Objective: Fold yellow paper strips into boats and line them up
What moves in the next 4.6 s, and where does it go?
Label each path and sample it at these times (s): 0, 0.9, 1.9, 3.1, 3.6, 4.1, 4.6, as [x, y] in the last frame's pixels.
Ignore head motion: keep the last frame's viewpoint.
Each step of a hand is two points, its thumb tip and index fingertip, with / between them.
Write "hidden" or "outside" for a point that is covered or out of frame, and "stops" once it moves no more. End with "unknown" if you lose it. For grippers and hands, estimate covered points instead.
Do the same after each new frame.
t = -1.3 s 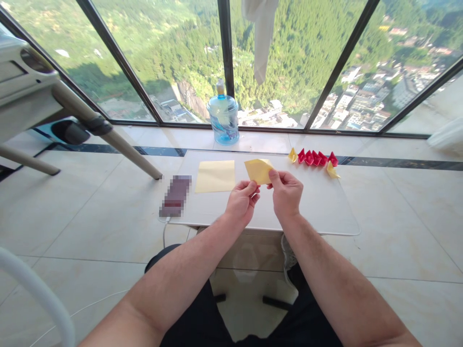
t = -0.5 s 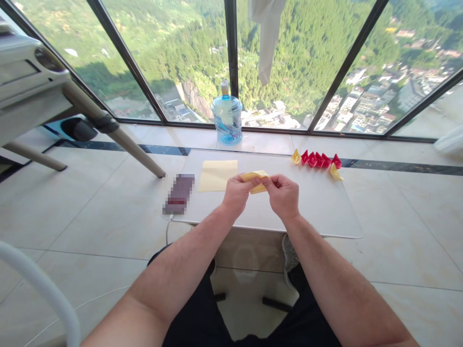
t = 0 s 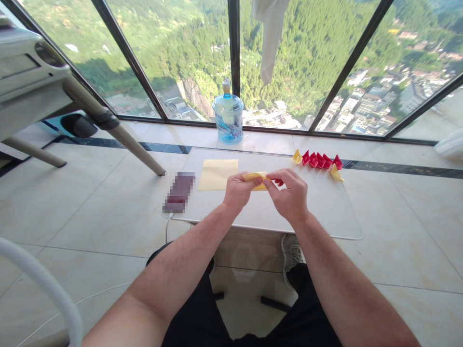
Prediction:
folded yellow paper: [257, 180] [258, 182] [261, 184] [259, 182] [259, 181] [259, 182] [264, 190]
left hand: [266, 179]/[262, 180] [270, 183]/[264, 183] [269, 182]/[266, 184] [266, 179]/[265, 175] [264, 178]/[263, 175] [264, 177]/[263, 175] [273, 189]/[269, 189]

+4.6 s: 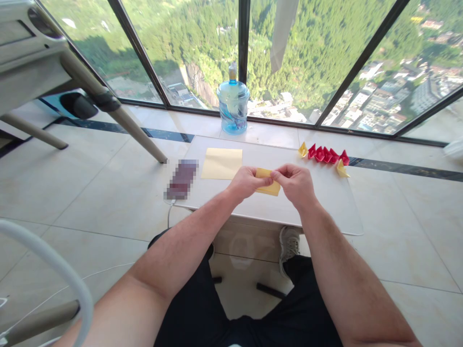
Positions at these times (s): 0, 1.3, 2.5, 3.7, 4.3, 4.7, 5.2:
folded yellow paper: [268, 181] [269, 167] [271, 168] [270, 163] stops
left hand: [278, 180]/[272, 180] [261, 167]/[258, 159] [257, 169]/[264, 164] [259, 163]/[259, 159] [256, 165]/[259, 160] stops
right hand: [270, 172]/[273, 176] [278, 168]/[285, 167] [277, 172]/[272, 173] [283, 168]/[277, 162] [282, 169]/[277, 164] stops

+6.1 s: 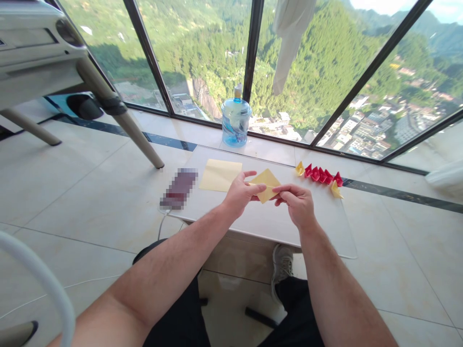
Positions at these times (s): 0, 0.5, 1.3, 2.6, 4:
left hand: [266, 185]/[256, 174] [268, 186]/[261, 181] [266, 181]/[260, 186] [241, 172]/[239, 167] [265, 190]/[259, 192]
right hand: [280, 193]/[275, 191] [276, 186]/[275, 191] [275, 186]/[275, 188] [273, 188]/[274, 188] [269, 189]/[274, 197]

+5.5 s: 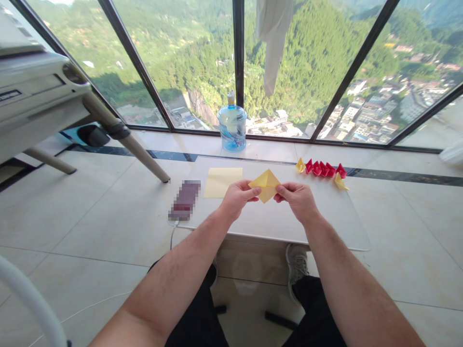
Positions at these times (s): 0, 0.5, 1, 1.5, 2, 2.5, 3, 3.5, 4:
folded yellow paper: [266, 185] [271, 179] [270, 188] [272, 190] [268, 188] [269, 192] [270, 195] [266, 198] [264, 194]
left hand: [264, 188]/[261, 187] [267, 196]/[272, 189] [263, 188]/[260, 190] [261, 189]/[261, 190] [258, 188]/[261, 188] stops
right hand: [275, 186]/[273, 189] [267, 186]/[265, 188] [269, 191]/[270, 193] [270, 191]/[271, 193] [277, 190]/[270, 188] [276, 192]/[269, 187] [279, 195]/[274, 192] [275, 198]/[269, 197] [273, 192]/[271, 188]

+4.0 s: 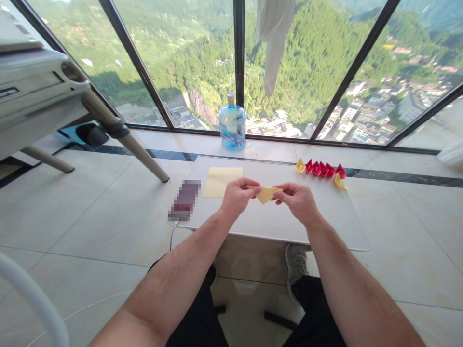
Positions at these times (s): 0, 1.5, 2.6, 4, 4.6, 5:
left hand: [263, 188]/[259, 186] [267, 191]/[263, 190] [267, 194]/[264, 192] [259, 183]/[256, 186] [268, 190]/[266, 186] [265, 199]/[269, 190]
right hand: [273, 192]/[271, 188] [265, 197]/[267, 194] [271, 192]/[267, 201] [268, 192]/[264, 194] [264, 193]/[263, 194] [268, 194]/[265, 193]

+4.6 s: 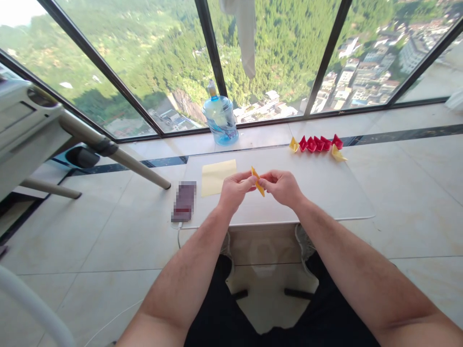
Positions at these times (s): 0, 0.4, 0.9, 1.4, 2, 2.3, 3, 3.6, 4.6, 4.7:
left hand: [260, 177]/[259, 173] [260, 186]/[263, 176] [258, 181]/[261, 181] [256, 180]/[258, 177] [259, 180]/[258, 176] [260, 179]/[255, 173] [264, 179]/[261, 170] [268, 183]/[265, 169] [260, 176]/[254, 172] [260, 176]/[255, 172]
right hand: [257, 180]/[258, 182] [262, 181]/[259, 180] [262, 182]/[264, 185] [262, 178]/[266, 178] [263, 176]/[269, 171] [266, 175]/[269, 171] [265, 181]/[261, 170] [261, 178]/[262, 175] stops

